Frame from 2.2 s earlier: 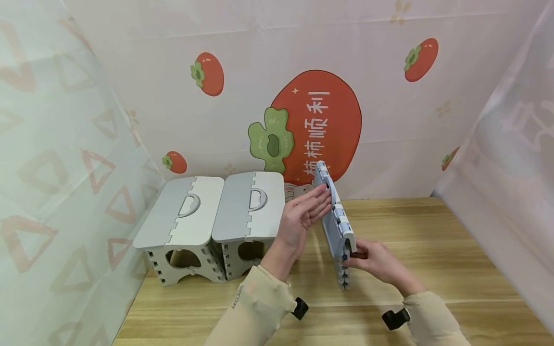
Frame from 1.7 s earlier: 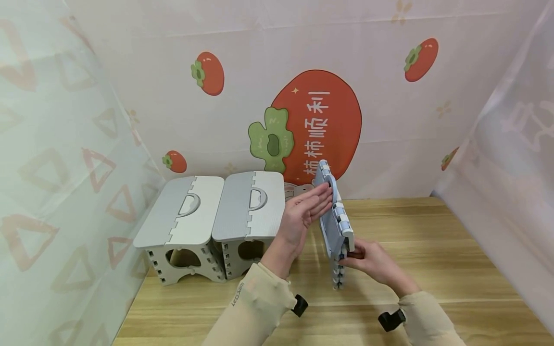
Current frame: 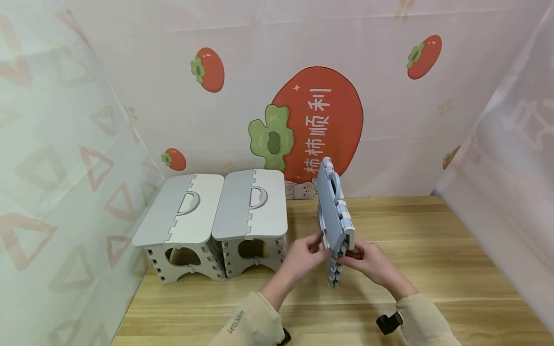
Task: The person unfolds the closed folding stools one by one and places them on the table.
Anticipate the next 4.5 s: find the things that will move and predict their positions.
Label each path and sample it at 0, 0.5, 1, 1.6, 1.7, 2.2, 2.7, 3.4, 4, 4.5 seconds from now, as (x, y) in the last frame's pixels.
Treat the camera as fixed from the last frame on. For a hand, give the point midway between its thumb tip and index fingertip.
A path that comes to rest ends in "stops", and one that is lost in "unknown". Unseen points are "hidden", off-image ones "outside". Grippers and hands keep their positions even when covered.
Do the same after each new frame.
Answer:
left hand: (324, 241) (335, 251) (336, 251) (332, 252) (332, 253) (331, 252) (330, 253) (330, 253) (328, 253) (324, 253)
right hand: (333, 250) (333, 250) (333, 250) (334, 250) (335, 250) (339, 251) (343, 251) (349, 251) (352, 251) (354, 251)

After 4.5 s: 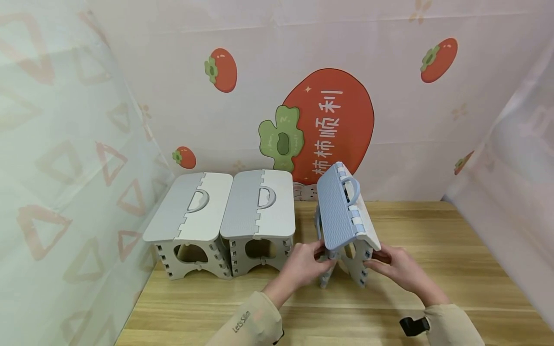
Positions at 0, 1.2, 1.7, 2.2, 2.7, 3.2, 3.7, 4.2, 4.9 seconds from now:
left hand: (331, 256) (326, 256) (325, 256) (322, 257) (321, 256) (321, 256) (320, 257) (320, 256) (323, 240)

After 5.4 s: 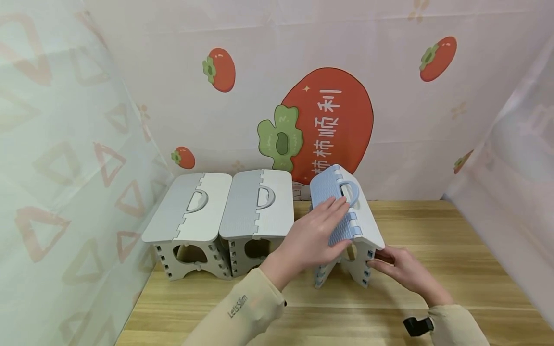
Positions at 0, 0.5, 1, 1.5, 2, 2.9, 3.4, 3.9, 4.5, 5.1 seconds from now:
left hand: (347, 224) (354, 227) (353, 228) (354, 227) (352, 227) (347, 229) (345, 231) (345, 235) stops
right hand: (365, 256) (366, 255) (377, 235) (365, 217) (356, 217) (355, 220) (354, 222) (352, 225) stops

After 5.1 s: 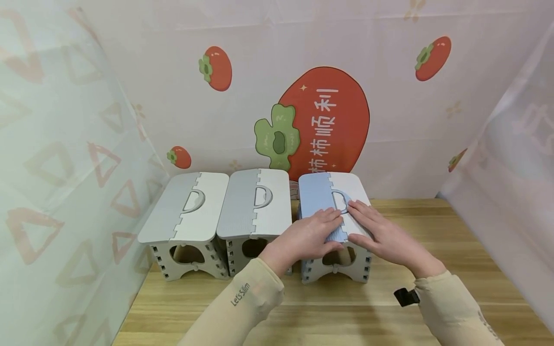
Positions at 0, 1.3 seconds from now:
blue and white folding stool: (336, 226) (325, 221)
right hand: (345, 223) (333, 217)

